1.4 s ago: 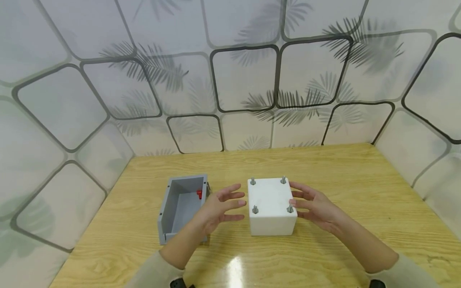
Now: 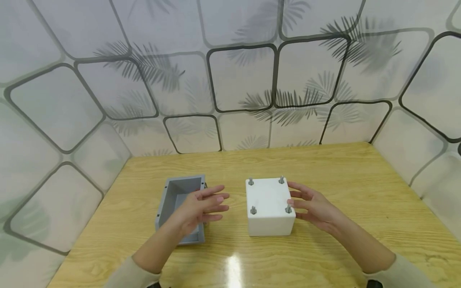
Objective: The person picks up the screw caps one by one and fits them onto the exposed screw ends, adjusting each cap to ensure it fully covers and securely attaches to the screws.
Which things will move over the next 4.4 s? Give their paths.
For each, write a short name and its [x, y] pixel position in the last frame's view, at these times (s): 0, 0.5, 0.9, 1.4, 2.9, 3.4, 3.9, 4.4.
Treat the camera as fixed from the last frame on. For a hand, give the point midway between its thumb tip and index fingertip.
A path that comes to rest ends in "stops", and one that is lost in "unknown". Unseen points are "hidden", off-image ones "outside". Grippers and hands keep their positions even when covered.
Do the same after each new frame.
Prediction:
left hand: [223, 192] [215, 193] [207, 185] [199, 180] [197, 192] [196, 197] [193, 199] [196, 196]

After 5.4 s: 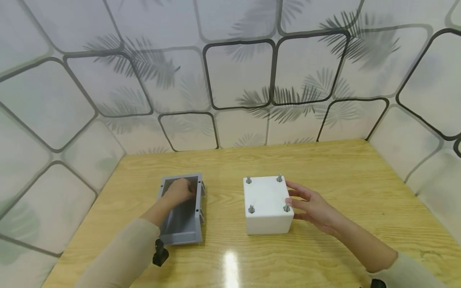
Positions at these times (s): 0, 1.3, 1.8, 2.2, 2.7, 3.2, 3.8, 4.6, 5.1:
left hand: [195, 196] [205, 197] [202, 194] [200, 189] [198, 187] [197, 182] [195, 179] [199, 174] [203, 176]

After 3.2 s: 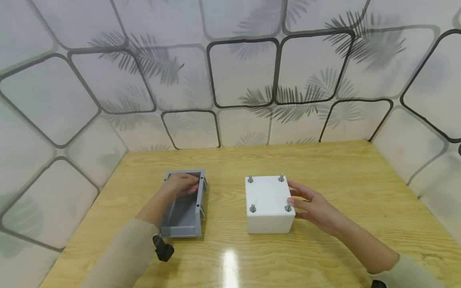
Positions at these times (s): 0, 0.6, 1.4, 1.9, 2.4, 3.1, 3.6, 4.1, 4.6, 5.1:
small red screw cap: hidden [197, 178] [200, 176] [205, 176] [211, 175] [226, 173] [237, 171] [244, 170] [249, 172] [255, 171]
left hand: [199, 180] [197, 177] [201, 172] [205, 174] [211, 172] [227, 169] [237, 168] [244, 167] [249, 170] [256, 169]

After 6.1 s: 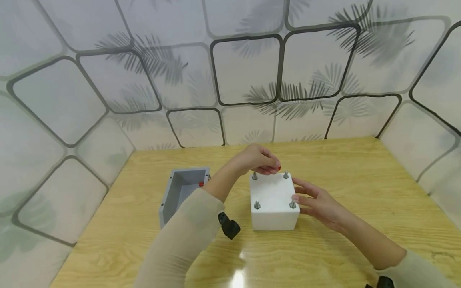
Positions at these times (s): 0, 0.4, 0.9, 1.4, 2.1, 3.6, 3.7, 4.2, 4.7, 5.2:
small red screw cap: [279, 169] [286, 171] [287, 173] [287, 175] [287, 175] [282, 172] stops
left hand: [279, 166] [287, 168] [287, 169] [287, 173] [288, 173] [263, 158] [261, 157] [250, 157] [241, 160] [232, 159]

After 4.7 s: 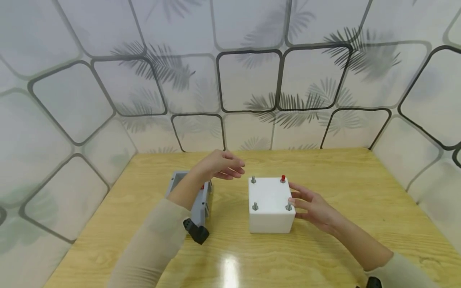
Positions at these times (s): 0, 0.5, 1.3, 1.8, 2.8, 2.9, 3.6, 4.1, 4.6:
left hand: [243, 164] [235, 164] [215, 168] [205, 171] [199, 180] [200, 181] [203, 188] stops

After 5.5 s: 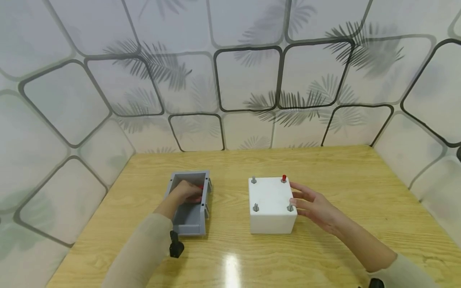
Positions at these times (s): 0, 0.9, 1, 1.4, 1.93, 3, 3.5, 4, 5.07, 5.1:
small red screw cap: [202, 189] [201, 187] [201, 187] [201, 188] [201, 188] [202, 189] [202, 189] [205, 191] [222, 193] [224, 193]
left hand: [203, 193] [203, 197] [203, 197] [203, 197] [203, 192] [201, 190] [201, 187] [205, 189] [223, 190] [224, 190]

